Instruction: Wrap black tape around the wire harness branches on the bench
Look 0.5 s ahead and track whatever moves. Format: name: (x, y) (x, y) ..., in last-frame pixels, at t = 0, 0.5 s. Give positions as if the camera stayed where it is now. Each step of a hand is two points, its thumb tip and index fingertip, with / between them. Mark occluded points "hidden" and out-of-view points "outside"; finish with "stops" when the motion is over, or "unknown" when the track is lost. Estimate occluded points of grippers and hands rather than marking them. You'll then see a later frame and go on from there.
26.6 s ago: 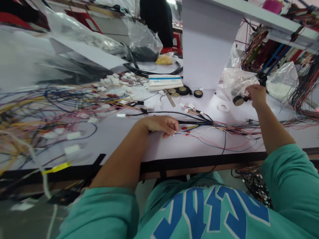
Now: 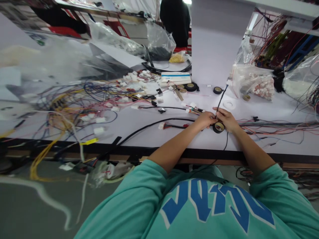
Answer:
right hand: (216, 112)/(213, 111) (217, 130)/(216, 129)

